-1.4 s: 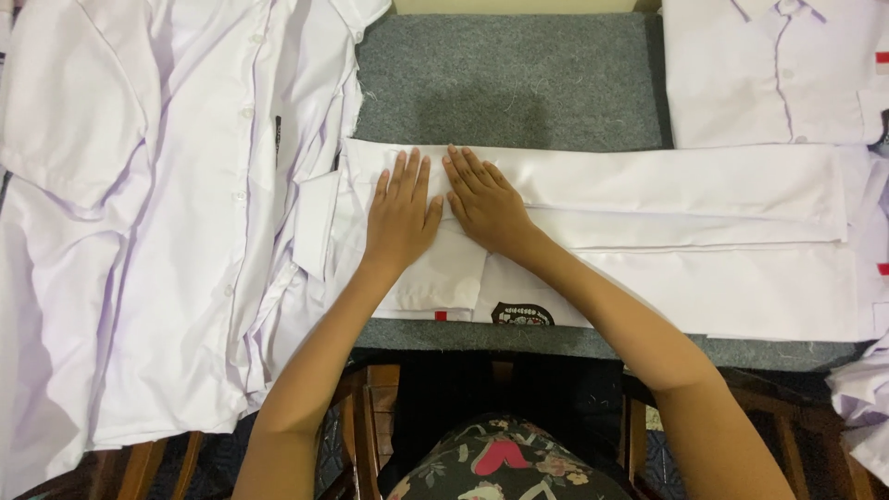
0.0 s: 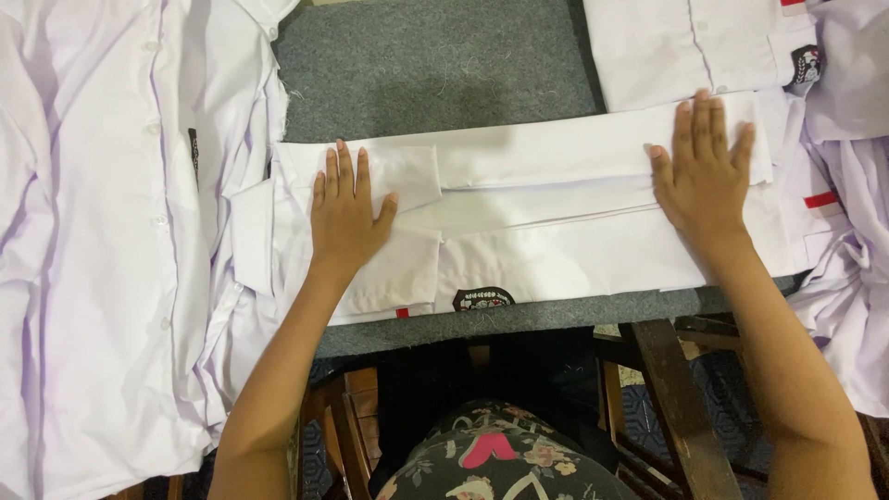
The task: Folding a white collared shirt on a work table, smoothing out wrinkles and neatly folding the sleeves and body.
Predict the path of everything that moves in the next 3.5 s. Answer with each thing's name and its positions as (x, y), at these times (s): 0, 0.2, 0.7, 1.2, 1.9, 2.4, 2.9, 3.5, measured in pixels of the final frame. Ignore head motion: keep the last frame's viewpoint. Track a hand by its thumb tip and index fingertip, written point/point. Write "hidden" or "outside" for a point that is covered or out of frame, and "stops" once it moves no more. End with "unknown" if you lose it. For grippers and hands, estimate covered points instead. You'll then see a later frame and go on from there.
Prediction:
left hand: (393, 195)/(360, 151) (392, 193)/(360, 150) (438, 215)/(424, 173) (429, 260)/(420, 223) (348, 286)/(341, 251) (294, 278)/(291, 246) (478, 270)/(484, 231) (484, 264)/(478, 220)
right hand: (656, 146)/(685, 98) (657, 139)/(715, 91) (471, 216)/(459, 172) (456, 246)/(459, 242) (431, 334)/(423, 315) (406, 356)/(411, 337) (525, 291)/(522, 253) (595, 264)/(605, 230)

